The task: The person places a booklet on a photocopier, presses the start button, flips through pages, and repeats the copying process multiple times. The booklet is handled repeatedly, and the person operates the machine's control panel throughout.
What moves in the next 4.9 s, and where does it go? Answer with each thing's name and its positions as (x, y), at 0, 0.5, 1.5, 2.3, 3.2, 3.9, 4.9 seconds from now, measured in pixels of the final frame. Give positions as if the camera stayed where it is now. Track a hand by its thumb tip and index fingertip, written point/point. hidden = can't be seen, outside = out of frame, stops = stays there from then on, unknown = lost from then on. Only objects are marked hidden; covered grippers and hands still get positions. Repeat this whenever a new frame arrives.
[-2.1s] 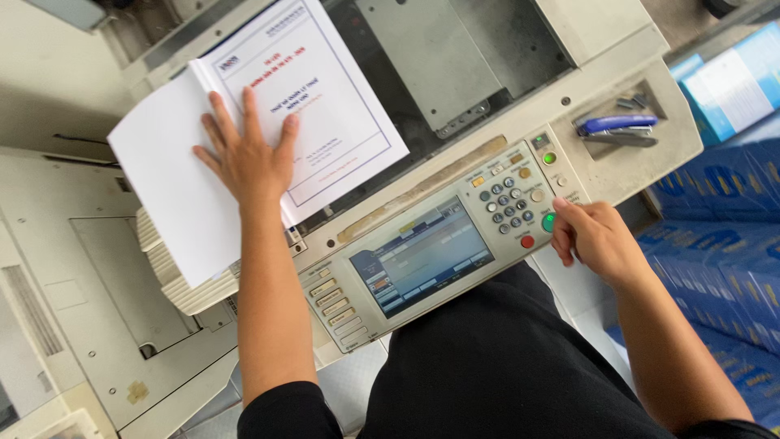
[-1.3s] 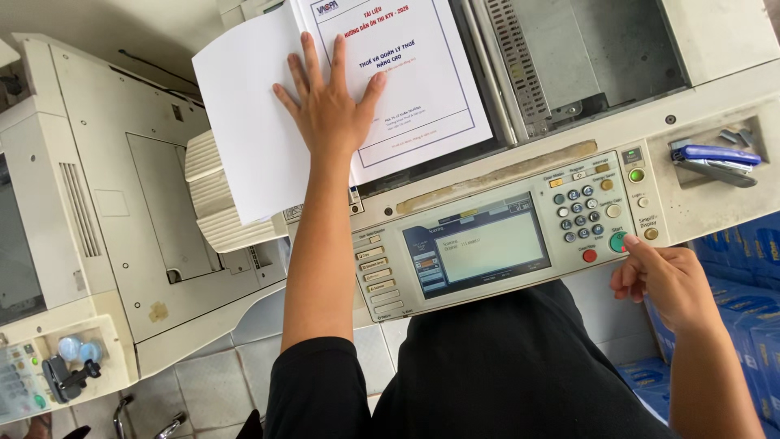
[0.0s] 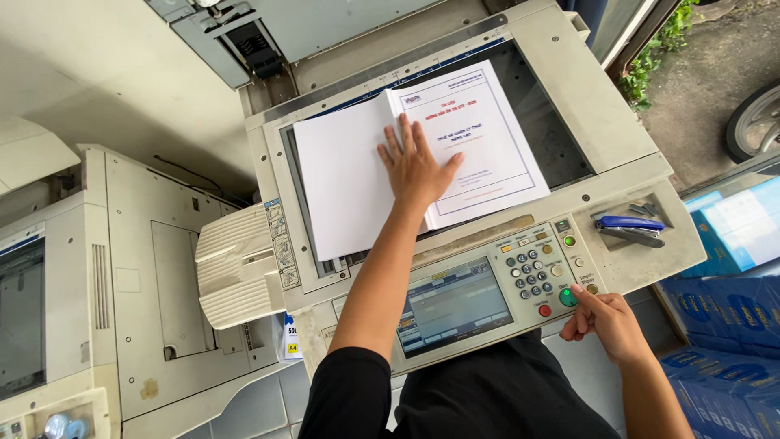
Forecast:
white booklet: (417, 162) (446, 146) (429, 140) (426, 140) (418, 149) (400, 176) (393, 182)
left hand: (462, 158)/(413, 122) (486, 135)/(431, 105) (467, 131)/(414, 102) (483, 130)/(413, 104) (434, 228)/(422, 183) (397, 257)/(386, 228) (240, 212)/(216, 189)
right hand: (579, 284)/(583, 324) (579, 287)/(582, 327) (589, 277)/(593, 313) (585, 295)/(597, 324) (547, 264)/(550, 287) (438, 203)/(424, 199) (406, 90)/(365, 78)

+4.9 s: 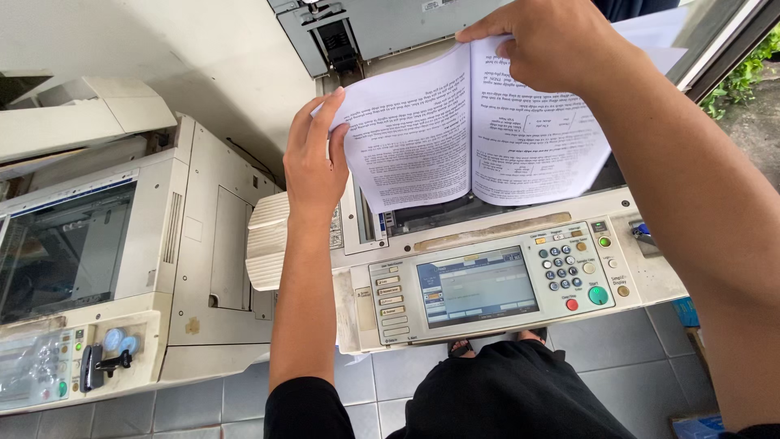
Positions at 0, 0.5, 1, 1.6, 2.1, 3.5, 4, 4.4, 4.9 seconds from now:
white booklet: (473, 122) (471, 125) (471, 126) (498, 136) (466, 140) (399, 186) (396, 180) (398, 168) (402, 152)
left hand: (344, 124)/(340, 92) (338, 130)/(338, 130) (522, 181)/(513, 165) (561, 158)/(566, 127) (381, 136)/(371, 121) (417, 192)/(393, 157) (422, 173)/(396, 150) (421, 156)/(395, 134) (426, 143)/(400, 121)
right hand: (501, 49)/(470, 33) (501, 58)/(463, 43) (513, 65)/(473, 52) (554, 103)/(514, 30) (586, 107)/(592, 86) (490, 176)/(499, 162) (480, 175)/(496, 148) (479, 162)/(501, 143) (484, 147)/(504, 133)

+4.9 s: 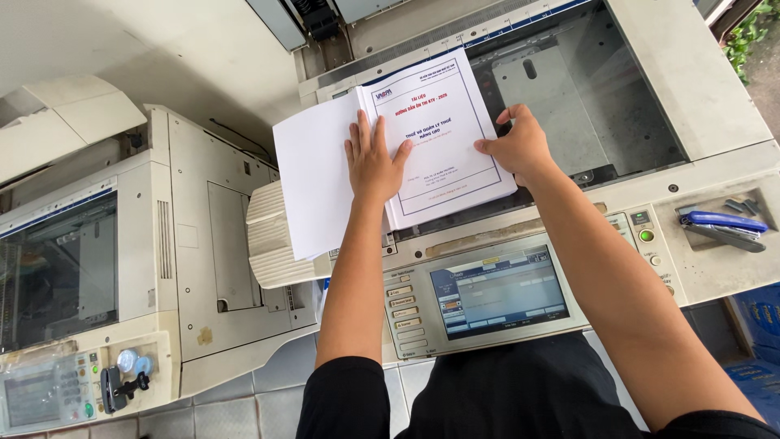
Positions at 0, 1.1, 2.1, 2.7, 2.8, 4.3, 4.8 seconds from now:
white booklet: (384, 159) (387, 154) (390, 149) (387, 140) (389, 138) (392, 142) (484, 127)
left hand: (410, 143)/(378, 118) (404, 139)/(370, 116) (410, 138)/(374, 113) (425, 136)/(379, 105) (427, 136)/(380, 105) (440, 142)/(390, 103) (533, 122)/(483, 82)
right hand: (478, 144)/(500, 123) (478, 141)/(497, 126) (478, 142)/(497, 133) (620, 198)/(623, 239) (650, 236)/(664, 284) (636, 288)/(639, 328) (633, 287)/(633, 331)

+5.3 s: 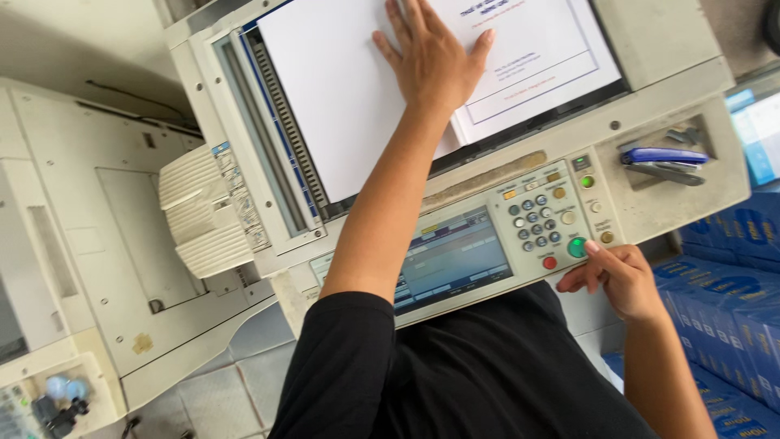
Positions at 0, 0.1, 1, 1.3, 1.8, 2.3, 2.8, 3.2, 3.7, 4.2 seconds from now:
white booklet: (433, 67) (429, 68) (417, 71) (420, 74) (423, 85) (410, 86) (391, 91) (372, 124) (341, 159) (324, 155)
left hand: (489, 36)/outside (484, 35)/outside (464, 34)/outside (473, 42)/outside (476, 41)/(401, 3) (448, 36)/outside (430, 189)/(406, 132) (403, 190)/(375, 162) (258, 262)/(251, 251) (87, 206)/outside
right hand: (591, 243)/(591, 287) (591, 240)/(594, 284) (606, 236)/(608, 276) (604, 239)/(613, 277) (593, 244)/(612, 279) (593, 240)/(603, 281) (494, 218)/(500, 204) (430, 178)/(403, 157) (410, 119)/(332, 133) (347, 4)/outside

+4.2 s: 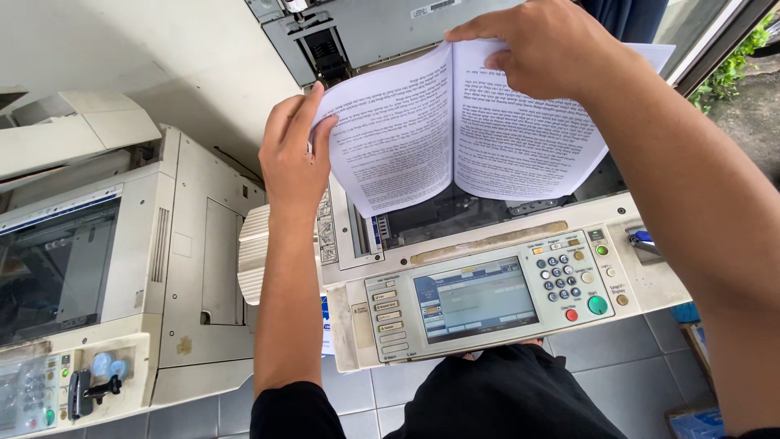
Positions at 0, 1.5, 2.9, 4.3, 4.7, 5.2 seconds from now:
white booklet: (457, 122) (461, 118) (460, 109) (391, 173) (390, 164) (389, 158)
left hand: (334, 116)/(317, 85) (418, 175)/(410, 167) (365, 123)/(358, 88) (400, 217)/(382, 171) (423, 173)/(389, 146) (422, 165)/(389, 140)
right hand: (490, 61)/(456, 35) (498, 68)/(459, 40) (578, 94)/(592, 51) (485, 191)/(500, 164) (480, 179)/(490, 149) (477, 173)/(486, 145)

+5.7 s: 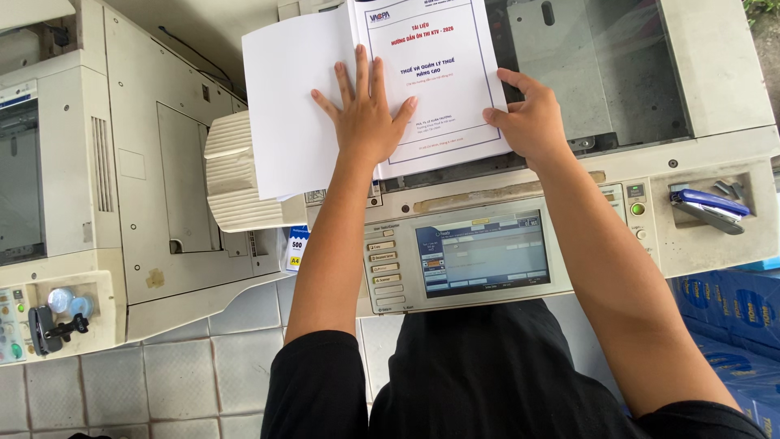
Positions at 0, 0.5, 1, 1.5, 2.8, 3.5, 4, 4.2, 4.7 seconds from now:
white booklet: (369, 89) (374, 91) (384, 91) (387, 90) (386, 75) (384, 76) (398, 73) (439, 71) (514, 59)
left hand: (415, 100)/(374, 60) (420, 100)/(378, 59) (428, 98)/(395, 54) (431, 95)/(398, 52) (436, 90)/(400, 44) (430, 89)/(392, 43) (451, 98)/(406, 44) (497, 97)/(453, 40) (581, 63)/(533, 6)
right hand: (488, 117)/(504, 74) (493, 116)/(507, 73) (500, 108)/(512, 68) (502, 108)/(516, 68) (635, 269)/(615, 304) (631, 262)/(599, 293) (622, 251)/(590, 281) stops

